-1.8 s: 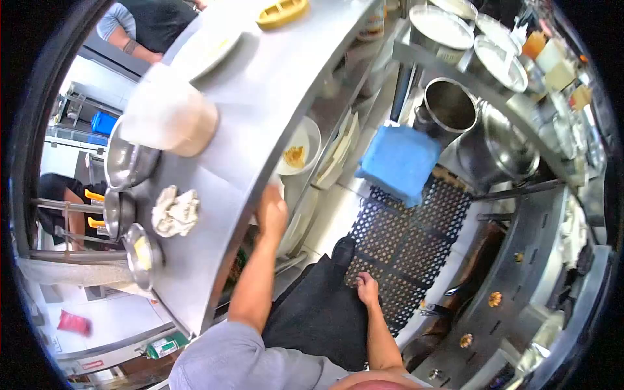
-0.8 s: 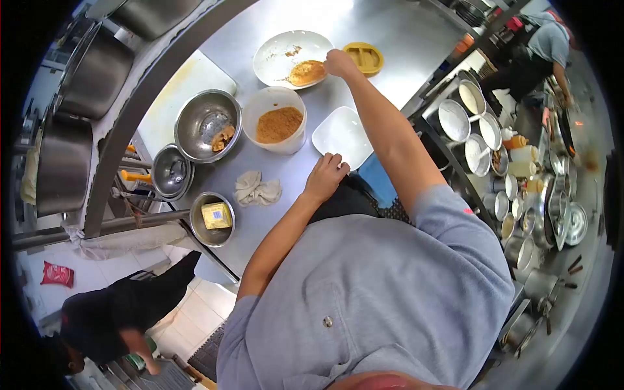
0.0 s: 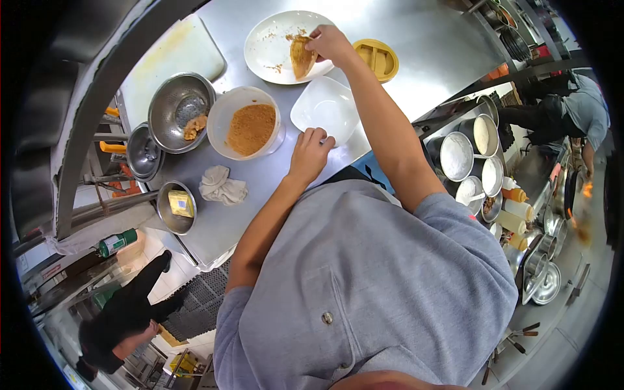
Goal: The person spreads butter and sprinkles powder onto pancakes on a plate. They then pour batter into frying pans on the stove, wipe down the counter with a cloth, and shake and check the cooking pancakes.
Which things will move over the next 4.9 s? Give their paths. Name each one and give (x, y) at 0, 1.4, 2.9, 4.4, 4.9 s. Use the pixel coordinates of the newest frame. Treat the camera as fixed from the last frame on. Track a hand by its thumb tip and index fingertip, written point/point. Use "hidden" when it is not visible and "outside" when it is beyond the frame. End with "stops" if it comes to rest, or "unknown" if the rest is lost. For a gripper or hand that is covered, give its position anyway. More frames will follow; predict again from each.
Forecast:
small white square dish: (325, 111) (382, 13) outside stops
golden powder-topped pancake: (301, 57) (388, 13) outside stops
left hand: (328, 147)/(330, 144) (294, 169)/(291, 169) (348, 191)/(347, 186) (296, 283)/(300, 274) (285, 271)/(283, 263)
right hand: (307, 46)/(312, 44) (398, 22)/(396, 20) (327, 276)/(328, 273) (264, 315)/(263, 313) (274, 316)/(274, 314)

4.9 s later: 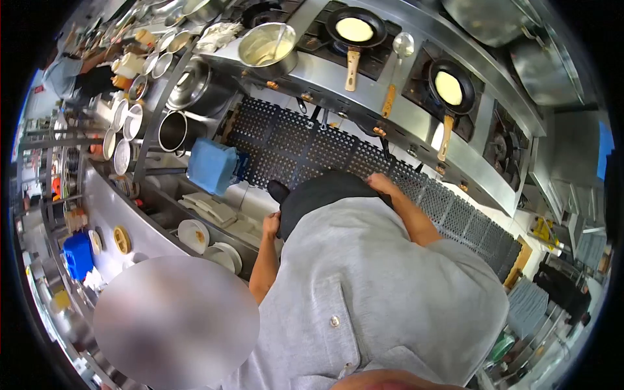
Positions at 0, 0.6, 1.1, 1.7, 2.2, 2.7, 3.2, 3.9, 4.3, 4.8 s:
left hand: (279, 211)/(280, 213) (280, 209)/(282, 210) (284, 206)/(283, 207) (280, 212)/(281, 214) (281, 211)/(283, 213) (282, 206)/(282, 209) (279, 205)/(280, 206) (281, 206)/(283, 209) (279, 204)/(281, 207) (285, 198)/(287, 200)
right hand: (370, 185)/(369, 185) (376, 189)/(377, 188) (377, 189)/(375, 187) (376, 180)/(376, 179) (371, 178)/(368, 176) (381, 190)/(380, 189) (381, 188)/(381, 186) (377, 190)/(376, 191) (448, 153)/(438, 151) (435, 133)/(431, 136)

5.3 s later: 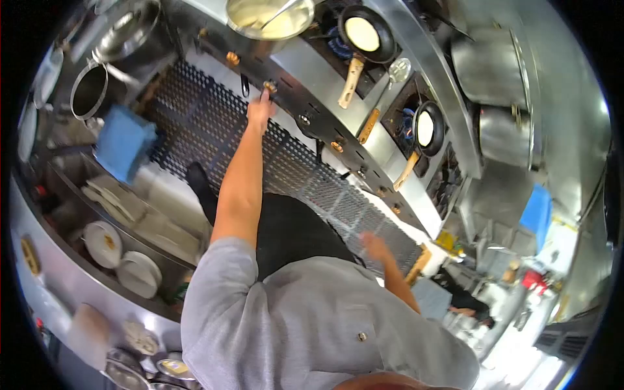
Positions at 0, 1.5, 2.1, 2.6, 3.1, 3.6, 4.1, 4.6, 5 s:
left hand: (266, 92)/(271, 100) (267, 80)/(275, 86) (267, 81)/(275, 87) (222, 190)/(218, 197) (193, 191)/(194, 196) (218, 200)/(208, 203) (209, 208)/(201, 210) (209, 214)/(201, 217) (212, 212)/(203, 216)
right hand: (365, 241)/(364, 235) (361, 250)/(361, 249) (359, 247)/(358, 245) (414, 192)/(402, 192) (398, 171)/(391, 172) (406, 177)/(399, 178) (408, 177)/(401, 177) (411, 174)/(404, 174) (411, 170)/(403, 172)

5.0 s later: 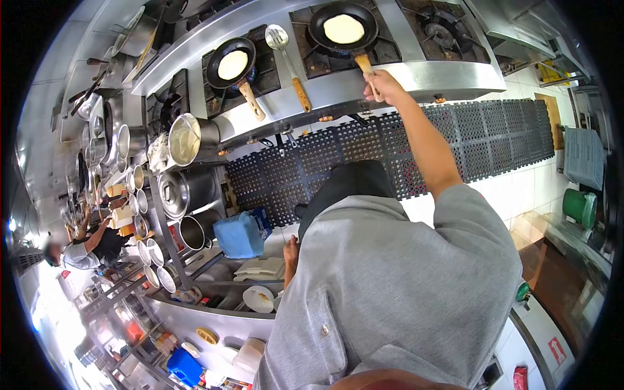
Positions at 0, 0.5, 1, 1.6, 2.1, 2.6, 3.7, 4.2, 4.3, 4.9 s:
black frying pan with wooden handle: (343, 29) (341, 37) (346, 30) (351, 45) (360, 39) (351, 40) (347, 30) (341, 29) stops
left hand: (293, 235)/(296, 240) (294, 234)/(298, 240) (285, 214)/(290, 218) (287, 217)/(291, 224) (280, 211)/(287, 218) (282, 213)/(288, 221) (281, 212)/(287, 218) (278, 221)/(287, 228) (277, 230)/(286, 236) (278, 253)/(286, 255)
right hand: (363, 75)/(364, 83) (345, 89)/(347, 91) (371, 83)/(373, 95) (379, 92)/(382, 108) (378, 89)/(377, 104) (372, 86)/(378, 95) (364, 73)/(368, 83) (402, 92)/(396, 103) (399, 155)/(402, 157) (255, 107)/(259, 112)

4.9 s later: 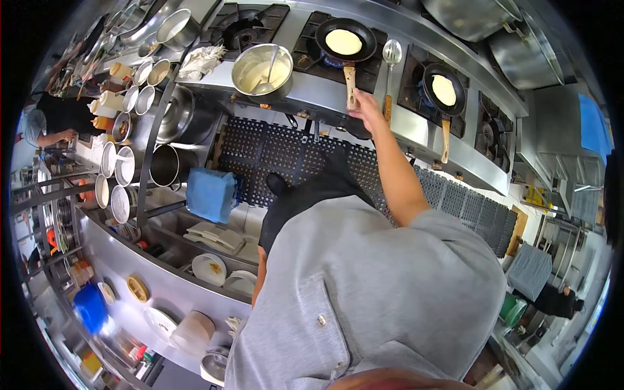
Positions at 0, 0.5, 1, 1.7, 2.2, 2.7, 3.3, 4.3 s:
batter-coated metal spoon: hidden hidden hidden hidden (267, 67) (265, 76) (263, 81) hidden
left hand: (264, 233)/(266, 238) (221, 207)/(226, 212) (223, 212)/(226, 217) (212, 128)/(218, 129) (247, 89)/(248, 95) (247, 90)/(251, 90) (246, 86)/(254, 88) (271, 106)/(268, 100)
right hand: (355, 95)/(353, 101) (340, 92)/(337, 100) (313, 179)/(318, 185) (255, 80)/(265, 79) (282, 78)/(281, 75) (287, 100)/(279, 86) (283, 103)/(276, 87) (281, 100)/(276, 90)

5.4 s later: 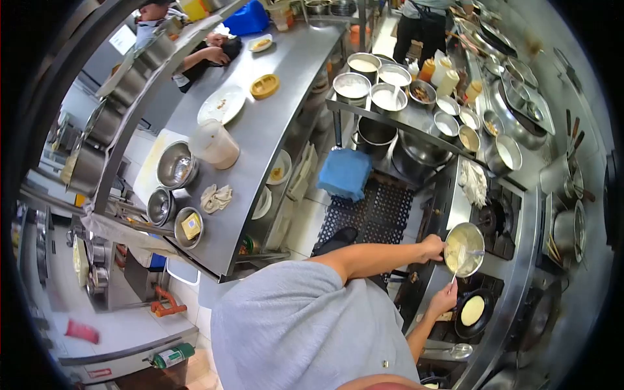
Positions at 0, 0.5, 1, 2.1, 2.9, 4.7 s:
batter-coated metal spoon: (456, 270) (467, 267) (290, 274) outside outside hidden
left hand: (449, 245)/(446, 249) (420, 246)/(419, 252) (248, 325)/(257, 322) outside outside outside
right hand: (450, 284)/(456, 278) (462, 282)/(456, 283) (303, 295)/(306, 300) outside outside outside

